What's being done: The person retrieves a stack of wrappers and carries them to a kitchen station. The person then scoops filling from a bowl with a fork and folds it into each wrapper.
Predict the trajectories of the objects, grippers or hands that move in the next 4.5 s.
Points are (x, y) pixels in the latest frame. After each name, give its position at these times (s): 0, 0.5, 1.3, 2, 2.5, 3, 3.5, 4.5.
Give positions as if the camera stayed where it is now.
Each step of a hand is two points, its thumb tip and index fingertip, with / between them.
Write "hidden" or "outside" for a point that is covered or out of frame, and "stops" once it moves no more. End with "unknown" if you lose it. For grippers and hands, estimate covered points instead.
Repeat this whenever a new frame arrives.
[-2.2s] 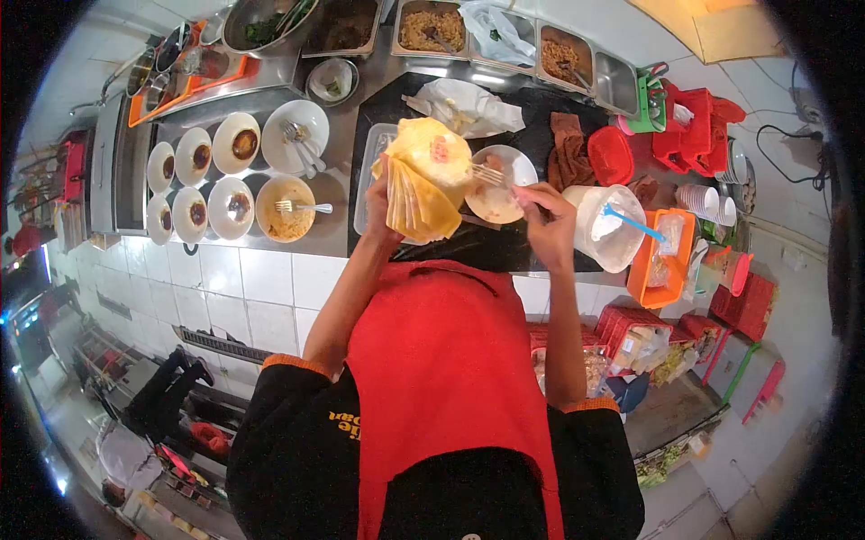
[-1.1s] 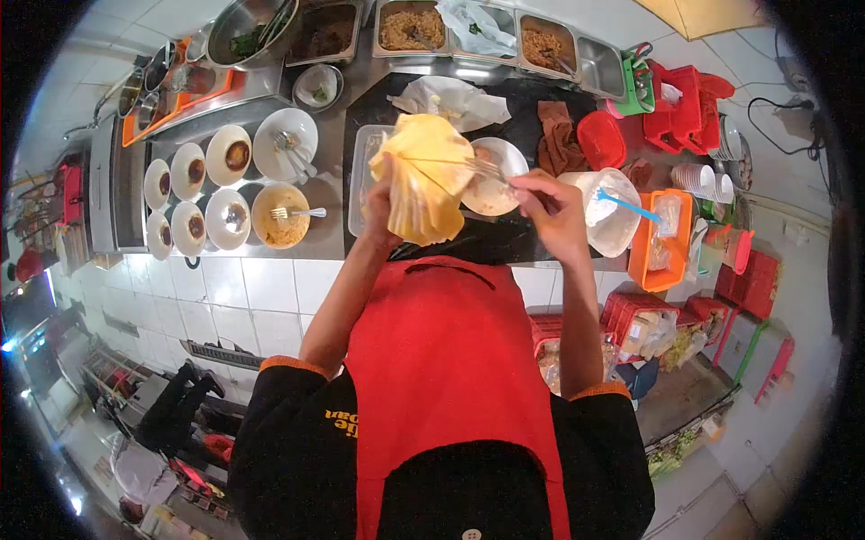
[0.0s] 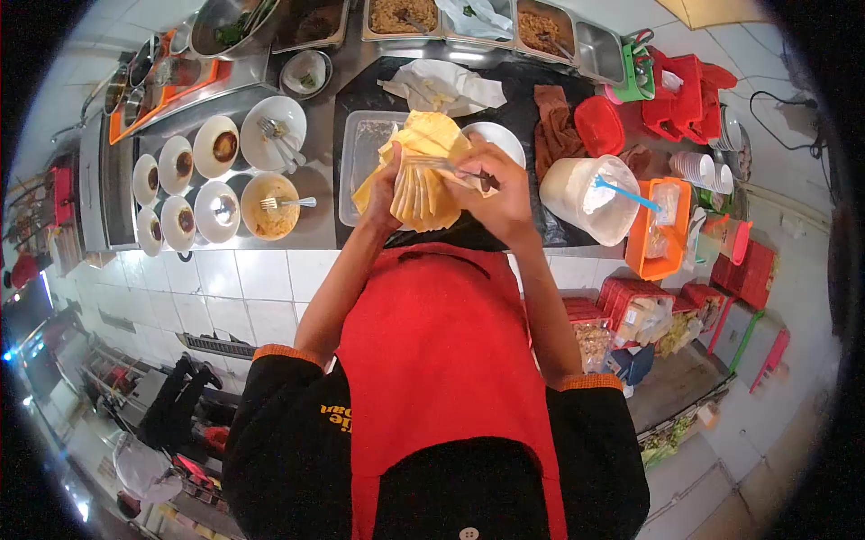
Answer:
stack of yellow wonton wrappers: (423, 167) (366, 172) (373, 180) (389, 176) (398, 171) (405, 176) (417, 182) (360, 184)
metal fork: (446, 167) (497, 174) (495, 186) (499, 182) (492, 171) (473, 181) (460, 161) (492, 180)
left hand: (388, 144)/(430, 147) (311, 164)/(350, 149) (321, 173)/(355, 165) (341, 163)/(375, 153) (351, 159)/(386, 146) (357, 166)/(393, 150) (377, 162)/(421, 157) (304, 181)/(340, 164)
right hand: (453, 186)/(459, 171) (512, 186)/(508, 179) (503, 187)/(500, 182) (514, 197)/(507, 187) (512, 188)/(501, 177) (495, 195)/(473, 181) (470, 193)/(470, 177) (503, 188)/(497, 180)

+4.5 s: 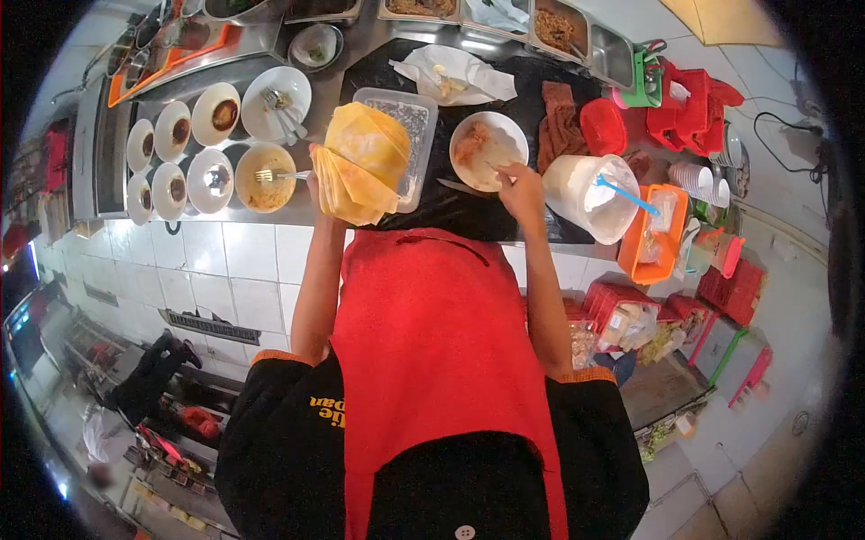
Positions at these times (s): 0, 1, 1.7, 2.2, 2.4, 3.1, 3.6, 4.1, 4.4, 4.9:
stack of yellow wonton wrappers: (362, 159) (406, 149) (407, 149) (420, 152) (423, 154) (365, 161) (379, 160) (394, 159) (404, 159) (414, 149)
metal fork: (495, 169) (465, 137) (476, 156) (469, 143) (481, 166) (487, 175) (493, 167) (497, 186) (501, 169) (496, 157)
left hand: (305, 152)/(343, 138) (357, 130)/(397, 121) (360, 144)/(392, 122) (375, 131)/(414, 128) (381, 131)/(427, 131) (313, 156)/(346, 141) unknown
right hand: (506, 177)/(499, 169) (491, 154)/(481, 140) (498, 164)/(478, 151) (480, 171)/(481, 152) (457, 174)/(466, 159) (504, 177)/(501, 171) (505, 175)/(499, 167) (515, 190)/(509, 184) (530, 188)/(517, 177) (525, 173)/(515, 164)

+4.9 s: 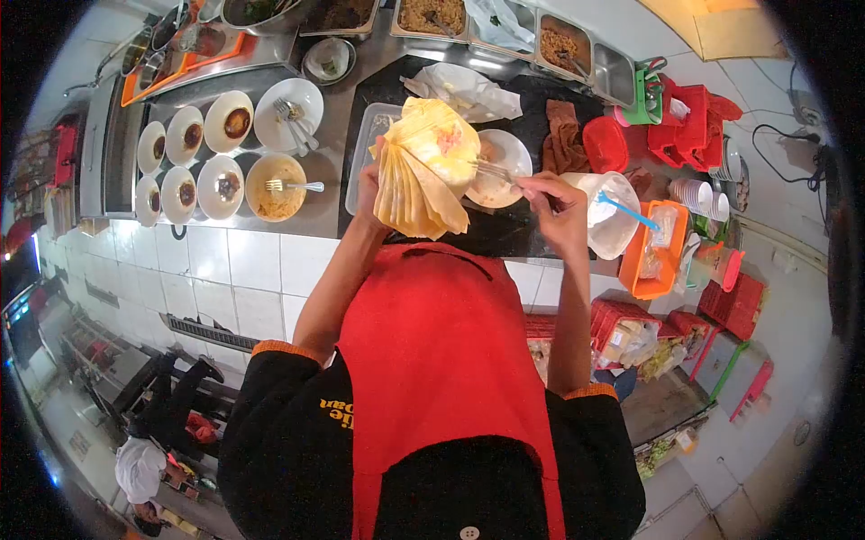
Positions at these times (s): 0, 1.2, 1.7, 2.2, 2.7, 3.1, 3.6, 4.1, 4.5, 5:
stack of yellow wonton wrappers: (424, 163) (417, 172) (421, 156) (433, 161) (452, 171) (439, 166) (440, 168) (439, 163) (427, 152) (447, 167)
metal fork: (503, 173) (507, 186) (501, 168) (495, 174) (507, 167) (533, 164) (498, 167) (510, 166) (516, 165) (484, 154)
left hand: (387, 152)/(418, 136) (374, 150)/(410, 146) (374, 146)/(410, 138) (379, 139)/(427, 133) (409, 142)/(455, 148) (391, 134)/(444, 136) (400, 141)/(445, 140) (390, 138)/(442, 136) (373, 133)/(423, 125) (414, 142)/(459, 143)
right hand: (530, 189)/(520, 179) (525, 202)/(515, 192) (524, 181)/(511, 168) (517, 184)/(503, 172) (509, 181)/(506, 167) (531, 176)/(529, 167) (515, 181)/(508, 176) (517, 175)/(504, 165) (533, 182)/(528, 168) (479, 184)/(493, 166)

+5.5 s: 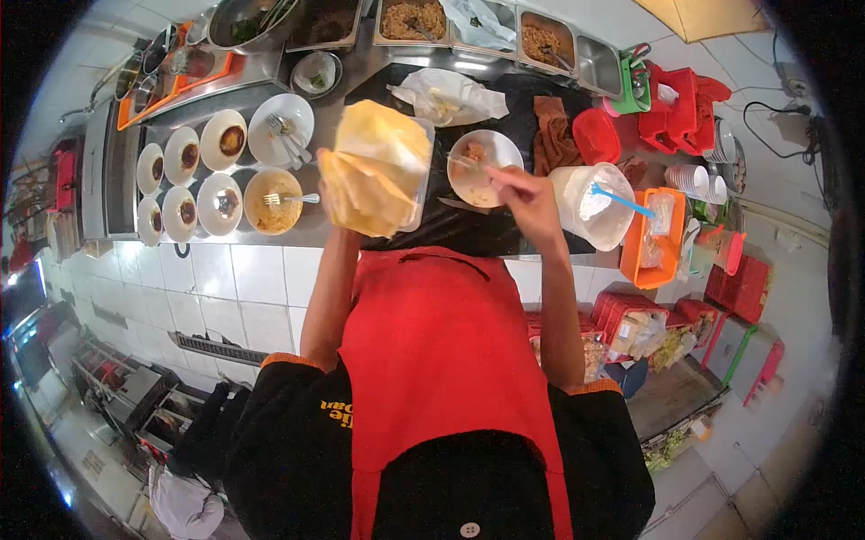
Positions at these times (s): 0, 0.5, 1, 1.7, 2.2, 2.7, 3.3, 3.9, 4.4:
stack of yellow wonton wrappers: (376, 166) (354, 175) (364, 177) (399, 178) (406, 168) (406, 171) (407, 168) (423, 171) (366, 151)
metal fork: (480, 167) (486, 185) (485, 191) (487, 166) (488, 166) (437, 219) (462, 173) (466, 150) (412, 165)
left hand: (322, 158)/(359, 143) (296, 171)/(334, 149) (305, 172)/(345, 153) (352, 158)/(392, 150) (359, 159)/(394, 144) (353, 155)/(398, 141) (348, 159)/(397, 142) (376, 155)/(417, 150) (377, 157)/(376, 144)
right hand: (494, 193)/(482, 177) (496, 194)/(492, 186) (494, 191)/(488, 182) (507, 180)/(496, 166) (496, 183)/(493, 168) (465, 230)/(450, 208) (496, 184)/(470, 168) (469, 188)/(473, 171) (392, 203)/(403, 161)

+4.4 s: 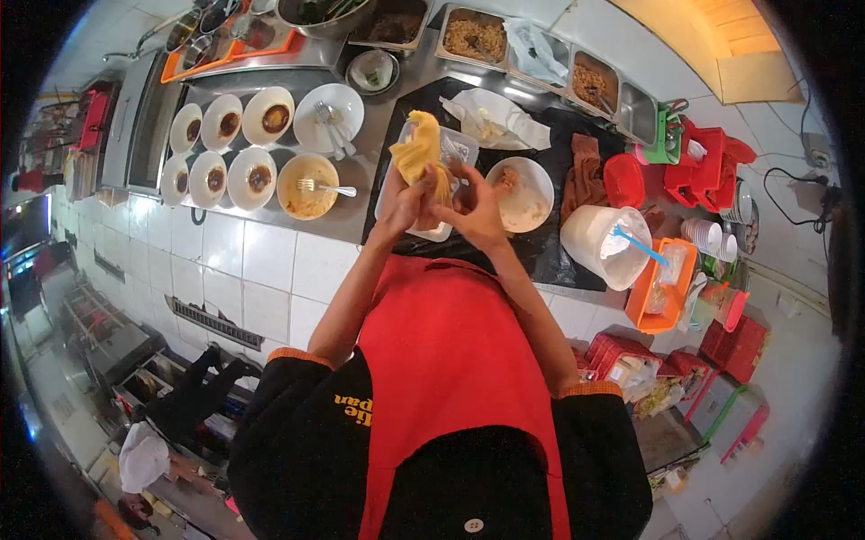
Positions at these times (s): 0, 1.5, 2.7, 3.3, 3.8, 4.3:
stack of yellow wonton wrappers: (419, 155) (397, 166) (418, 171) (436, 171) (474, 179) (470, 171)
metal fork: (459, 178) (532, 218) (520, 221) (526, 213) (526, 176) (529, 184)
bunch of folded filled wontons: (435, 186) (417, 171) stops
left hand: (430, 164)/(428, 151) (337, 162)/(385, 137) (392, 166)/(406, 152) (420, 159)/(432, 153) (460, 157)/(476, 153) (469, 180)/(469, 158)
right hand: (434, 210)/(450, 173) (542, 228)/(541, 221) (533, 227)/(530, 224) (546, 230)/(537, 219) (546, 192)/(540, 178) (559, 199)/(539, 186)

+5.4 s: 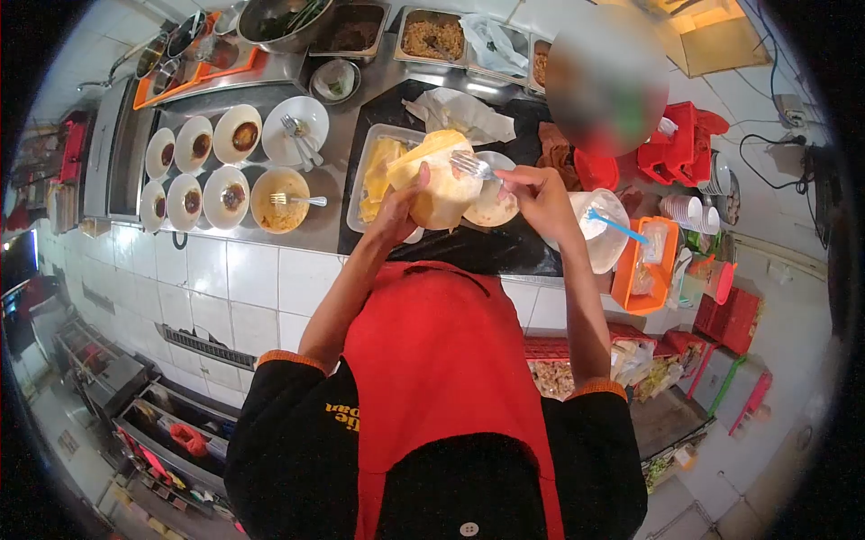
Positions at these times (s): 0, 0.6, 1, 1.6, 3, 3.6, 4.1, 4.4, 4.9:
stack of yellow wonton wrappers: (437, 178) (446, 177) (437, 172) (436, 168) (430, 163) (427, 160) (401, 169) (409, 177) (437, 180)
metal fork: (484, 171) (493, 167) (491, 159) (493, 174) (494, 168) (520, 162) (495, 213) (502, 212) (505, 186)
left hand: (424, 167)/(436, 157) (425, 159)/(448, 155) (411, 158)/(430, 150) (405, 150)/(434, 146) (393, 146)/(427, 141) (398, 141)/(420, 137) (376, 154)/(393, 149) (397, 165)/(407, 161) (414, 163)/(435, 162)
right hand: (512, 185)/(490, 171) (521, 184)/(501, 168) (540, 180)/(510, 163) (519, 188)/(500, 175) (523, 185)/(502, 166) (547, 187)/(529, 173) (514, 220)/(508, 214) (518, 225)/(511, 217) (523, 199)/(511, 189)

